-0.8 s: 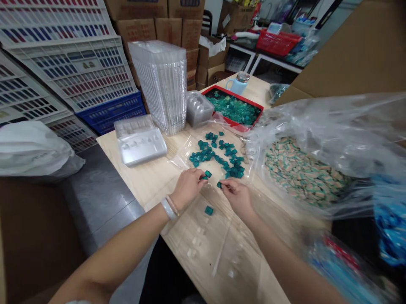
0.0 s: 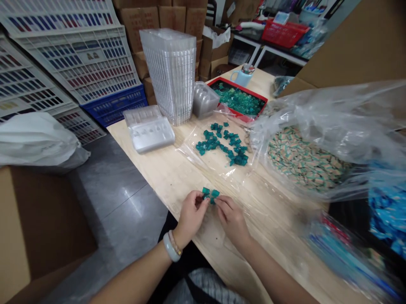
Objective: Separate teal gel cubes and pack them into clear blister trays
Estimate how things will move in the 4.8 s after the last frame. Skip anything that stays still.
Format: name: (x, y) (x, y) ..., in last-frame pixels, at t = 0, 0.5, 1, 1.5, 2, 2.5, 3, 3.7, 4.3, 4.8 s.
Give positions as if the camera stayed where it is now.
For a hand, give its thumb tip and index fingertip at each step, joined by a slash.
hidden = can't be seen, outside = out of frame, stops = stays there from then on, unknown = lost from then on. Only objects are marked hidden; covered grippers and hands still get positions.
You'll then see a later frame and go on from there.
teal gel cube: (206, 192) (209, 194) (220, 186) (220, 166) (210, 210) (209, 209) (216, 219) (209, 210) (208, 205) (208, 205)
left hand: (208, 198)/(207, 197) (210, 202)/(209, 198) (220, 190)/(222, 188) (222, 164)/(223, 165) (202, 224)/(209, 217) (204, 226)/(211, 218) (218, 222)/(215, 223) (205, 227)/(208, 217) (227, 161)/(230, 158) (222, 175)/(230, 173)
right hand: (220, 206)/(211, 201) (220, 202)/(214, 193) (229, 183)/(224, 179) (233, 159)/(228, 153) (219, 214)/(212, 212) (216, 216)/(208, 215) (221, 230)/(214, 229) (214, 213)/(208, 210) (234, 163)/(230, 163) (240, 173)/(235, 175)

